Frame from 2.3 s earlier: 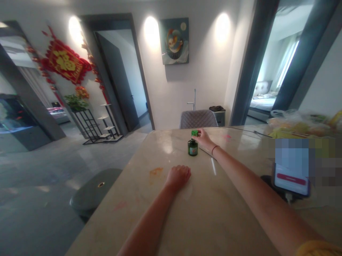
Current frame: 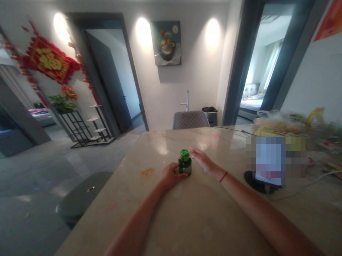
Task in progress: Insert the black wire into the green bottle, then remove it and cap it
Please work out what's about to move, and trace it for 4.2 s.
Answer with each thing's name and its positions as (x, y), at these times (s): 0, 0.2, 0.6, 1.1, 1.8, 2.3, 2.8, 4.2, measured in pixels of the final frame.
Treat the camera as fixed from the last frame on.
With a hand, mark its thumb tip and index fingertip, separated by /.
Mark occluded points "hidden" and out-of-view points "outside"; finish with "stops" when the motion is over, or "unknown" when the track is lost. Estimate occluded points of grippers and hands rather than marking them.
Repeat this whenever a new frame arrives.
dark green glass bottle: (185, 166) (185, 166) (185, 167) (186, 156) (186, 156) (186, 156) (186, 156) (179, 167)
bright green bottle cap: (185, 154) (185, 154) (186, 155) (186, 145) (186, 145) (186, 145) (186, 145) (180, 155)
thin black wire: hidden hidden hidden hidden (195, 154) (200, 149) stops
short white stick: (204, 167) (204, 167) (204, 167) (204, 167) (194, 159) (193, 158) (193, 158) hidden
left hand: (187, 176)/(182, 167) (187, 175)/(183, 167) (187, 175)/(185, 168) (180, 171)/(182, 169) (180, 172)/(180, 172) (191, 173)/(175, 174) (171, 157)/(174, 175) (187, 166)/(179, 160)
right hand: (190, 154)/(187, 148) (187, 160)/(187, 149) (186, 163)/(185, 154) (192, 148)/(193, 149) (196, 159)/(196, 157) (200, 166)/(211, 171) (205, 154)/(210, 170) (174, 158)/(179, 155)

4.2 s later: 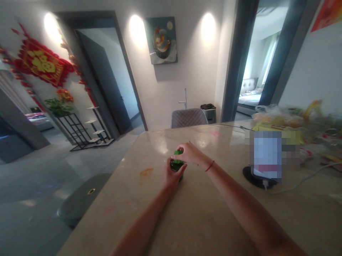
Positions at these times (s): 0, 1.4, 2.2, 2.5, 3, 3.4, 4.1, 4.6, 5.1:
dark green glass bottle: (177, 166) (183, 168) (184, 171) (188, 172) stops
bright green bottle cap: (178, 154) (182, 156) (183, 156) (188, 157) (189, 162) (190, 157) (190, 154) (188, 158) (190, 154)
left hand: (185, 165)/(177, 159) (190, 172)/(182, 164) (192, 173)/(181, 165) (196, 175)/(185, 167) stops
right hand: (172, 158)/(177, 154) (182, 161)/(174, 154) (177, 161)/(182, 151) (184, 164)/(184, 154) (187, 169)/(179, 149) (187, 164)/(187, 149) (184, 157)/(188, 153) (186, 163)/(183, 158) (188, 157)/(183, 152)

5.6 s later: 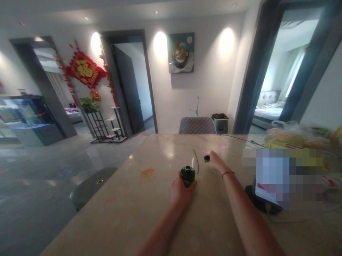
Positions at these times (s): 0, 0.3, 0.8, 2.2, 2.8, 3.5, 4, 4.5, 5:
bright green bottle cap: (207, 159) (208, 162) (210, 169) stops
thin black wire: (197, 161) (197, 161) (197, 161) (197, 161) (197, 161) (192, 174) (201, 182) (196, 170) (196, 149)
short white stick: (192, 163) (192, 163) (192, 164) (185, 162) (186, 164) (184, 164) (185, 165) (185, 164) hidden
left hand: (194, 182)/(185, 172) (194, 181)/(184, 170) (187, 179)/(177, 167) (189, 181)/(180, 168) stops
right hand: (208, 163)/(209, 156) (214, 163)/(215, 158) (195, 171)/(197, 166) (186, 162)/(185, 161) (197, 166)/(197, 165) (197, 175)/(197, 172) (203, 181)/(203, 180) (196, 172)/(197, 170) (196, 145)/(199, 139)

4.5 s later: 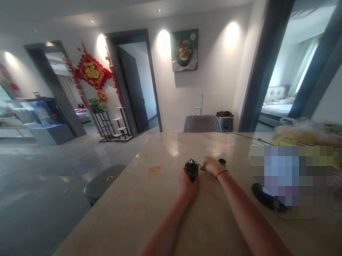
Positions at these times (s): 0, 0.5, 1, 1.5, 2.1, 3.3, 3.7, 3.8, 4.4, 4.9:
dark green glass bottle: (192, 170) (191, 170) (191, 170) (191, 170) (191, 170) (192, 170) (196, 169) (197, 168) (193, 159) (191, 154)
thin black wire: (203, 167) (203, 146) (202, 137) (201, 137) (199, 141) (198, 149) (197, 147) (196, 146) (194, 140) (192, 136)
left hand: (195, 178)/(187, 165) (196, 178)/(186, 166) (195, 178)/(186, 166) (196, 179)/(186, 166) (196, 179)/(186, 166) (196, 179)/(190, 169) (193, 179)/(191, 173) (190, 176)/(190, 172) (181, 172)/(183, 172) (182, 173)/(183, 172)
right hand: (202, 169)/(203, 167) (203, 142)/(205, 136) (202, 136)/(204, 134) (201, 138)/(202, 137) (199, 141)/(200, 140) (193, 173)/(189, 163) (201, 174)/(196, 163) (199, 177)/(195, 167) unknown

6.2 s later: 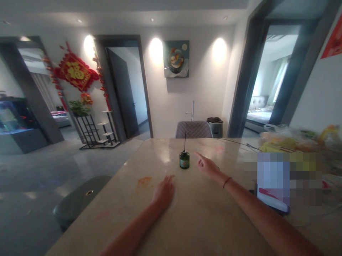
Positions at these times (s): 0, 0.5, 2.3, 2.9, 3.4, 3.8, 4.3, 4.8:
dark green glass bottle: (184, 161) (184, 161) (184, 161) (184, 161) (182, 176) (183, 184) (182, 182) (182, 181)
bright green bottle cap: hidden hidden (211, 167) (184, 149) (183, 162) (184, 170) stops
left hand: (172, 184)/(174, 176) (174, 185)/(176, 185) (175, 185)/(177, 185) (175, 185)/(177, 184) (177, 186)/(177, 182) (188, 191)/(180, 183) (185, 189)/(179, 179) (185, 189)/(179, 180)
right hand: (198, 164)/(195, 152) (183, 150)/(182, 153) (205, 161)/(205, 160) (181, 152)/(184, 147) (179, 168)/(182, 160) (180, 181)/(181, 167) (188, 167)/(187, 159) (187, 166)/(185, 155)

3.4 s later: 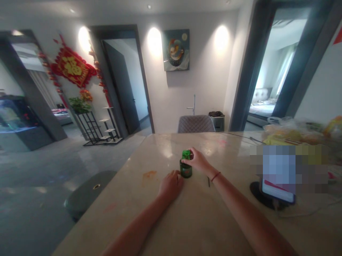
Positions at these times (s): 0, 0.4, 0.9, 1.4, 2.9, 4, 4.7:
dark green glass bottle: (186, 169) (187, 177) (185, 174) (186, 174) (187, 175) (187, 168) (186, 159)
bright green bottle cap: (186, 155) (188, 162) (186, 161) (185, 161) (187, 163) (187, 157) (186, 148)
thin black wire: (208, 181) (208, 181) (208, 181) (208, 181) (208, 181) (208, 181) (202, 168)
left hand: (181, 178)/(180, 175) (192, 183)/(184, 176) (189, 181)/(182, 172) (189, 181)/(182, 173) (189, 185)/(182, 169) (180, 181)/(177, 168) (181, 181)/(179, 171)
right hand: (182, 161)/(186, 153) (185, 173)/(184, 160) (192, 159)/(190, 152) (191, 159)/(189, 148) (188, 183)/(183, 171) (188, 179)/(184, 167) (206, 174)/(208, 175)

